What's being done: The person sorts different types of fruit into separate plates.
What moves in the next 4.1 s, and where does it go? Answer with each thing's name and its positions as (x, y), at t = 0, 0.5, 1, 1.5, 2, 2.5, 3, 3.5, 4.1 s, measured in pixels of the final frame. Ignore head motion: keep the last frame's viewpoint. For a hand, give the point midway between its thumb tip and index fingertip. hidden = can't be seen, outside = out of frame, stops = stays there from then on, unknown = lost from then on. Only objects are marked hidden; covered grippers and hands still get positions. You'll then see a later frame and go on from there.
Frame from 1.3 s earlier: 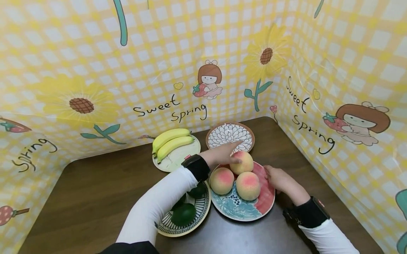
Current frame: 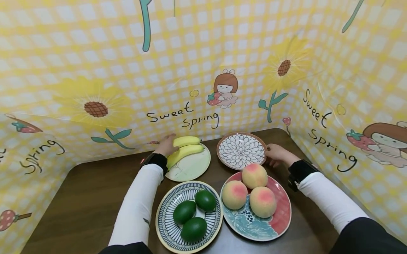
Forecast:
yellow banana: (180, 142) (180, 141) (199, 134) (232, 132) (238, 146) (240, 152) stops
left hand: (171, 140) (171, 140) (189, 135) (221, 134) (228, 146) (229, 152) (231, 150) (229, 150) (187, 141)

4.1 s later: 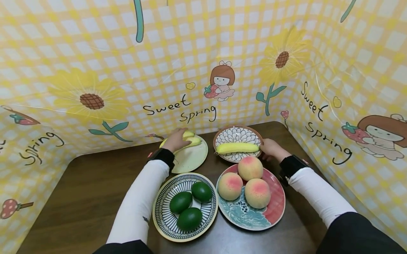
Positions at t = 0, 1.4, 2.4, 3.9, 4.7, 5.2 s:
yellow banana: (186, 143) (185, 144) (224, 124) (235, 139) stops
left hand: (184, 135) (177, 144) (215, 124) (226, 137) (226, 134) (209, 119)

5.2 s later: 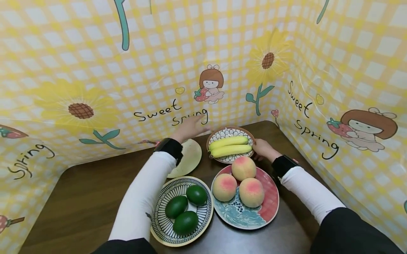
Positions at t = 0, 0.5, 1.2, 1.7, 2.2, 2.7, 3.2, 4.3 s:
yellow banana: (168, 143) (168, 143) (168, 142) (169, 142) (168, 140) (187, 130) (216, 130) (225, 136)
left hand: (201, 121) (165, 129) (163, 144) (160, 144) (158, 142) (178, 133) (206, 130) (215, 134)

